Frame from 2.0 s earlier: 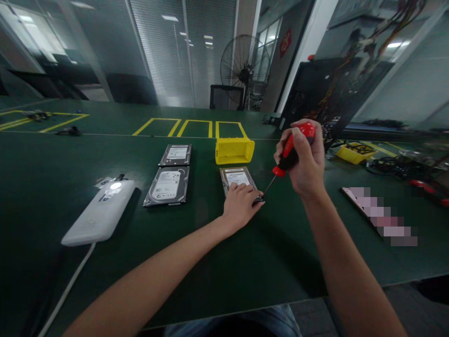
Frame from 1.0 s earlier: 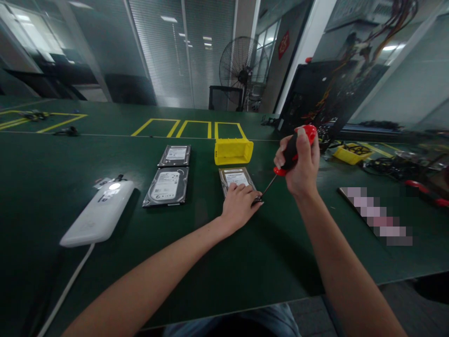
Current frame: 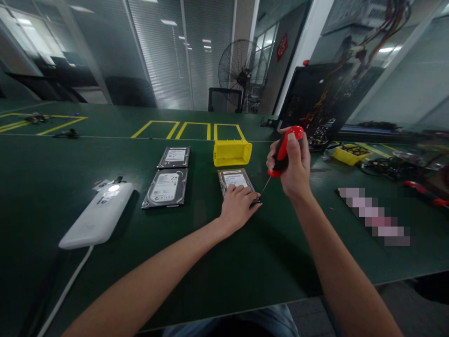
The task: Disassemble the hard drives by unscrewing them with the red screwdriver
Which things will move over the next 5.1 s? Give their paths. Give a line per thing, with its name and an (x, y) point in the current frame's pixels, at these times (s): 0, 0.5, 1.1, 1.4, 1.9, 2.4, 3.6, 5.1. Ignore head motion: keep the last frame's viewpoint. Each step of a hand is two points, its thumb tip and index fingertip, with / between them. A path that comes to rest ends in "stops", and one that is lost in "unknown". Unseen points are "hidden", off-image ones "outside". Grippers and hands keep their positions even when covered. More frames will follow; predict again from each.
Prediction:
right hand: (288, 138)/(280, 135) (307, 133)/(284, 132) (288, 139)/(286, 138) (300, 136)/(282, 133) (291, 138)/(281, 138) (296, 138)/(282, 130) (297, 136)/(277, 130) (284, 141)/(286, 136)

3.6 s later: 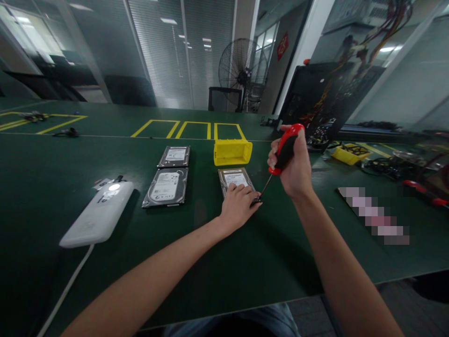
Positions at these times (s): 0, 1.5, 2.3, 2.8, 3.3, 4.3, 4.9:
right hand: (298, 135)/(278, 129) (285, 139)/(287, 135) (311, 134)/(295, 133) (296, 136)/(293, 132) (294, 139)/(288, 125) (292, 139)/(292, 133) (294, 139)/(292, 132)

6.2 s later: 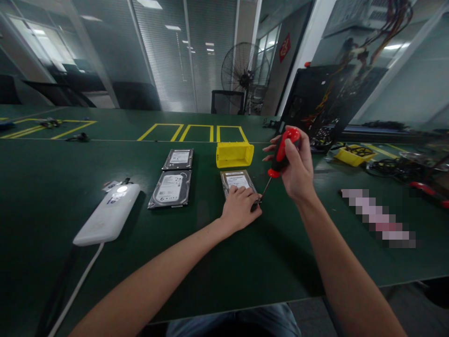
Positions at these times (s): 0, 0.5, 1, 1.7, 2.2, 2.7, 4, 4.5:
red and black screwdriver: (279, 165) (280, 162) (279, 164) (270, 170) (270, 170) (274, 170) hidden hidden
right hand: (285, 146)/(284, 132) (289, 144)/(292, 123) (291, 144)/(296, 127) (271, 153)/(292, 132) (280, 147)/(287, 134) (295, 140)/(289, 129) unknown

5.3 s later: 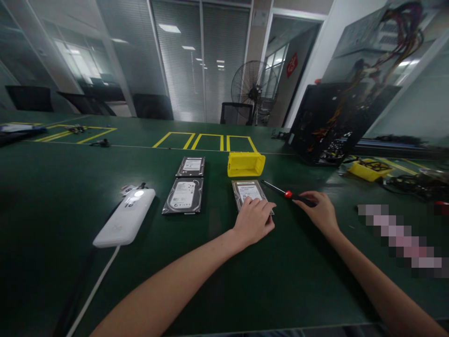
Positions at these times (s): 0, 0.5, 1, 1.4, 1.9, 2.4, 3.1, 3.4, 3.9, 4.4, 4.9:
red and black screwdriver: (294, 197) (308, 194) (320, 200) stops
hard drive with rectangular white label: (250, 198) (251, 197) (251, 197) (251, 197) (250, 198) (257, 203) (258, 211) stops
left hand: (272, 218)/(274, 206) (285, 217)/(288, 201) (207, 170)/(196, 160) (211, 196)/(184, 170) (203, 199)/(186, 174) (202, 198)/(186, 174) (202, 198)/(186, 174) (203, 200)/(186, 175) (200, 205)/(185, 181) (201, 205)/(190, 184) (201, 205)/(189, 186)
right hand: (294, 201)/(299, 197) (306, 200)/(312, 191) (286, 209)/(300, 187) (240, 227)/(264, 186) (238, 219)/(256, 181) (247, 226)/(259, 188) (248, 236)/(258, 198) (248, 236)/(257, 200) (248, 235)/(258, 199) (247, 234)/(259, 199) (248, 236)/(251, 202)

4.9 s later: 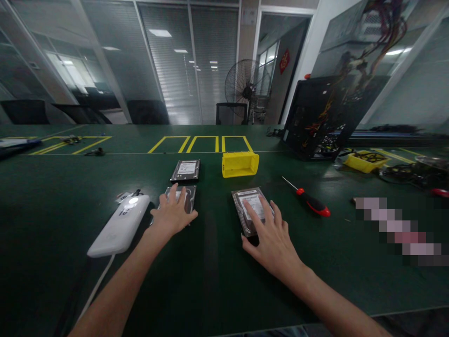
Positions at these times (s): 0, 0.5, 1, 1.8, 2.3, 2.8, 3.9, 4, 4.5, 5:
red and black screwdriver: (307, 198) (302, 193) (322, 177) (310, 183) (311, 186) (312, 186) (324, 177) (323, 176) (319, 173) (320, 173)
hard drive with rectangular white label: (253, 210) (255, 210) (255, 210) (256, 211) (255, 211) (256, 210) (265, 197) (266, 197) (270, 193) (271, 193)
left hand: (194, 209)/(183, 190) (194, 207)/(183, 190) (218, 221)/(219, 196) (248, 242)/(245, 234) (247, 239)/(247, 227) (247, 239)/(247, 205) (259, 221)/(261, 194) (260, 219)/(263, 193) (263, 214)/(267, 190) (264, 213)/(267, 190)
right hand: (241, 237)/(243, 202) (301, 202)/(313, 192) (330, 167)/(344, 163) (313, 150)/(311, 167) (314, 153)/(309, 170) (316, 153)/(313, 169) (327, 149)/(337, 154) (324, 147)/(336, 153) (318, 146)/(332, 151) (322, 144)/(336, 150)

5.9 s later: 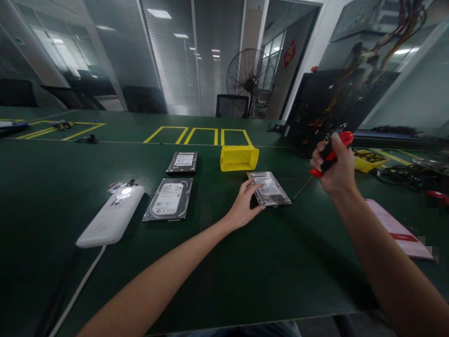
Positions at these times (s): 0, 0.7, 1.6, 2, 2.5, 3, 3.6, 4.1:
red and black screwdriver: hidden (314, 197) (296, 188) stops
left hand: (261, 209)/(264, 185) (261, 210)/(264, 187) (265, 208)/(266, 183) (268, 205)/(268, 180) (267, 204)/(269, 177) (267, 204)/(266, 178) (264, 204)/(261, 182) (270, 202)/(268, 181)

